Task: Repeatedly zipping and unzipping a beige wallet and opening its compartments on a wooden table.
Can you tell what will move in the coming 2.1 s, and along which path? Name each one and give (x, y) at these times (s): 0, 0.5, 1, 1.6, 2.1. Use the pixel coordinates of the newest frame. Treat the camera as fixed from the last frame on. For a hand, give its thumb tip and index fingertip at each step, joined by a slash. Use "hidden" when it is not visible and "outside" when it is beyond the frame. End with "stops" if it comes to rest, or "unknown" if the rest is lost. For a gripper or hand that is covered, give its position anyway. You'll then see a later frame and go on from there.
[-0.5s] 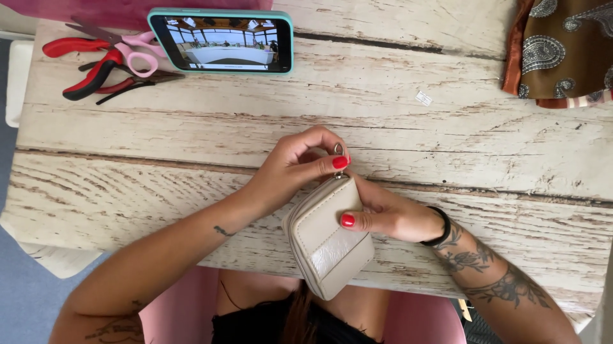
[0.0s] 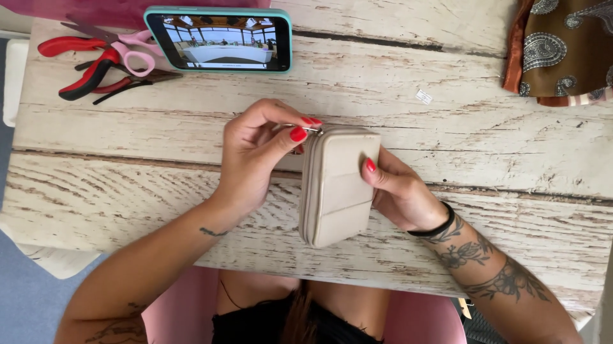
beige zip wallet: (339, 186) (378, 134) (376, 134) (356, 152) (345, 161)
left hand: (305, 130)/(306, 125) (324, 176)/(321, 168) (355, 219)/(353, 221) (336, 227)/(329, 225) (302, 188)/(288, 185)
right hand: (365, 161)/(342, 143) (411, 126)/(378, 107) (408, 125)/(367, 120) (386, 144)/(350, 138) (376, 151)/(352, 134)

